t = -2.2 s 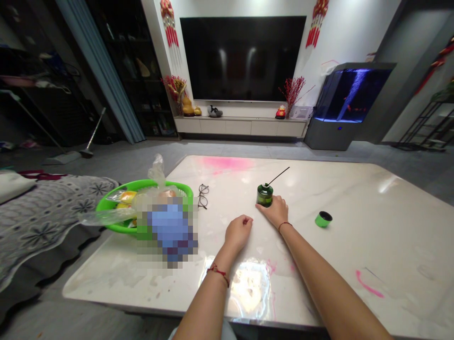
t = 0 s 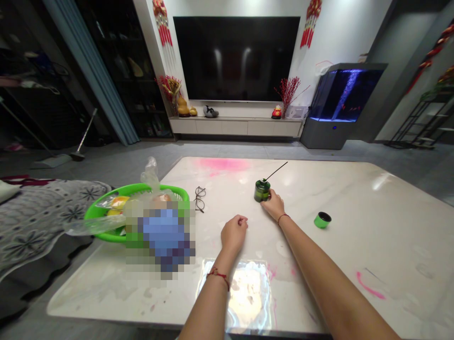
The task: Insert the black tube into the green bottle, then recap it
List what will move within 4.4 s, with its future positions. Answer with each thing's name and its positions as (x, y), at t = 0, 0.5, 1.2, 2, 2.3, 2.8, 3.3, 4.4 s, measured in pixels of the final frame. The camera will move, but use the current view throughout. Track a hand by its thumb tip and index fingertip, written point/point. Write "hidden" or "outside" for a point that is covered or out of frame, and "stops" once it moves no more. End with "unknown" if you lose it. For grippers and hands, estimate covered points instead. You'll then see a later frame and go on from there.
thin black tube: (276, 171) (275, 172) (272, 173) (266, 173) (265, 173) (259, 172) (258, 172) (253, 169)

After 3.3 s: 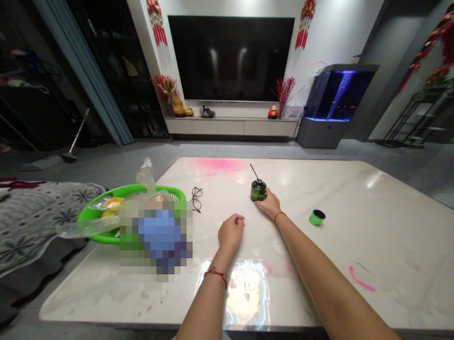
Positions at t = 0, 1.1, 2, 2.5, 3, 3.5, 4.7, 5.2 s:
thin black tube: (254, 172) (250, 169) (249, 167) (252, 166) (253, 166) (259, 165) stops

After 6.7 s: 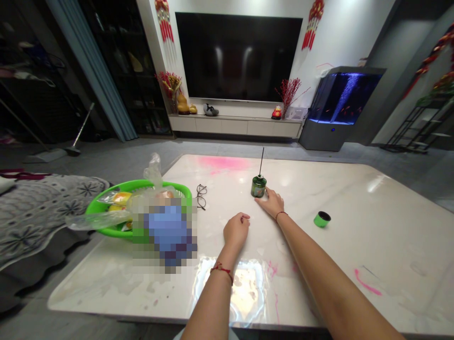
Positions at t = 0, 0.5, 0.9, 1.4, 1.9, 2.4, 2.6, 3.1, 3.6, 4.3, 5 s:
thin black tube: (262, 161) (262, 161) (262, 161) (262, 161) (262, 161) (261, 161) (261, 161) (254, 163) (260, 161) (284, 216) (282, 220)
left hand: (244, 220)/(250, 219) (245, 221)/(250, 219) (247, 219)/(247, 209) (251, 220)/(252, 197) (250, 218)/(251, 217) stops
right hand: (257, 198)/(264, 187) (259, 204)/(264, 196) (278, 224)/(279, 207) (294, 220)/(281, 194) (271, 193)/(270, 196) (259, 175)/(258, 175) (259, 174)/(258, 175) (261, 171)/(260, 172) (259, 169)/(257, 171) (280, 215)/(282, 214) (277, 221)/(282, 218)

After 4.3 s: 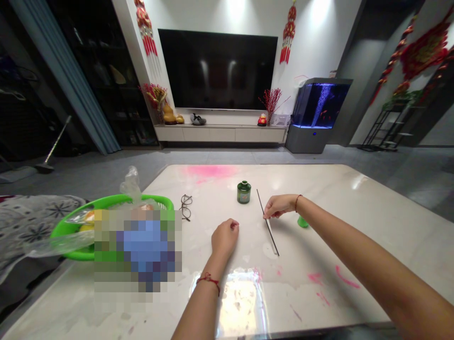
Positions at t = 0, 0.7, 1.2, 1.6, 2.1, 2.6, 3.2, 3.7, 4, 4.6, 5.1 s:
green glass bottle: (243, 193) (243, 193) (243, 193) (244, 194) (243, 212) stops
thin black tube: (267, 222) (267, 226) (268, 230) (268, 230) (268, 230) (268, 226) (267, 206) stops
green bottle cap: (303, 222) (303, 222) (303, 222) (303, 222) (303, 222) (303, 222) (303, 222) (272, 197) (245, 196) stops
left hand: (237, 227)/(238, 227) (237, 227)/(239, 228) (237, 227)/(239, 228) (237, 228)/(239, 228) (241, 230)/(233, 215) (242, 230)/(236, 213) (241, 227)/(236, 213) (241, 227)/(236, 214) (241, 228)/(236, 215) (251, 218)/(242, 203) (251, 220)/(242, 204)
right hand: (265, 221)/(267, 219) (264, 227)/(269, 224) (251, 195)/(255, 186) (240, 198)/(245, 185) (242, 221)/(242, 199) (270, 236)/(272, 234) (281, 210)/(284, 205) (265, 202)/(267, 191) (241, 200)/(243, 184) (243, 205)/(246, 190) (299, 189)/(275, 194)

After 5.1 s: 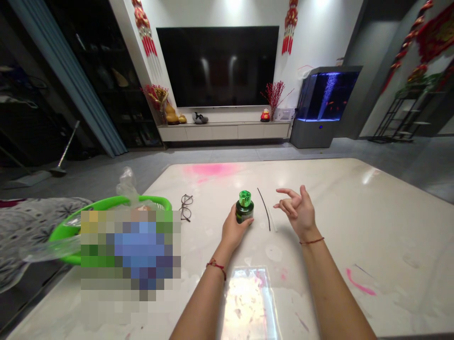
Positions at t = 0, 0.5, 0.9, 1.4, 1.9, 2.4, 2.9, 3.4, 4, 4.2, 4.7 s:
green glass bottle: (244, 212) (244, 213) (244, 213) (244, 213) (244, 213) (244, 213) (244, 213) (244, 213) (245, 221) (245, 223) (249, 229)
green bottle cap: (245, 198) (244, 198) (244, 198) (244, 198) (244, 198) (244, 198) (244, 198) (244, 198) (245, 204) (245, 206) (248, 212)
left hand: (252, 220)/(242, 203) (243, 224)/(237, 216) (239, 216)/(230, 235) (222, 204)/(234, 236) (206, 209)/(219, 226) (223, 222)/(222, 219) (227, 214)/(232, 209) (242, 223)/(238, 204) (250, 225)/(241, 211) (251, 227)/(242, 215) (246, 222)/(241, 219)
right hand: (302, 186)/(277, 192) (263, 202)/(271, 211) (262, 225)/(272, 240) (299, 202)/(297, 232) (282, 203)/(289, 228) (273, 205)/(274, 217) (259, 208)/(257, 204) (254, 217)/(249, 204) (256, 222)/(251, 212) (256, 223)/(252, 215) (257, 217)/(255, 218)

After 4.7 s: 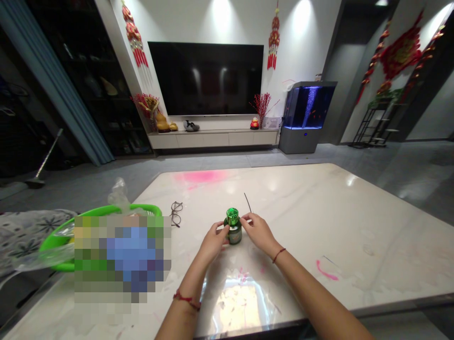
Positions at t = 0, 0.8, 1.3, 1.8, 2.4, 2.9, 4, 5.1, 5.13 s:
left hand: (230, 226)/(227, 223) (232, 227)/(229, 217) (227, 231)/(223, 216) (234, 238)/(231, 218) stops
right hand: (241, 220)/(239, 222) (232, 222)/(232, 211) (234, 224)/(232, 209) (231, 224)/(235, 212) (235, 224)/(238, 211) (238, 221)/(238, 215) (233, 225)/(233, 211) (239, 222)/(242, 214) (239, 222)/(241, 215)

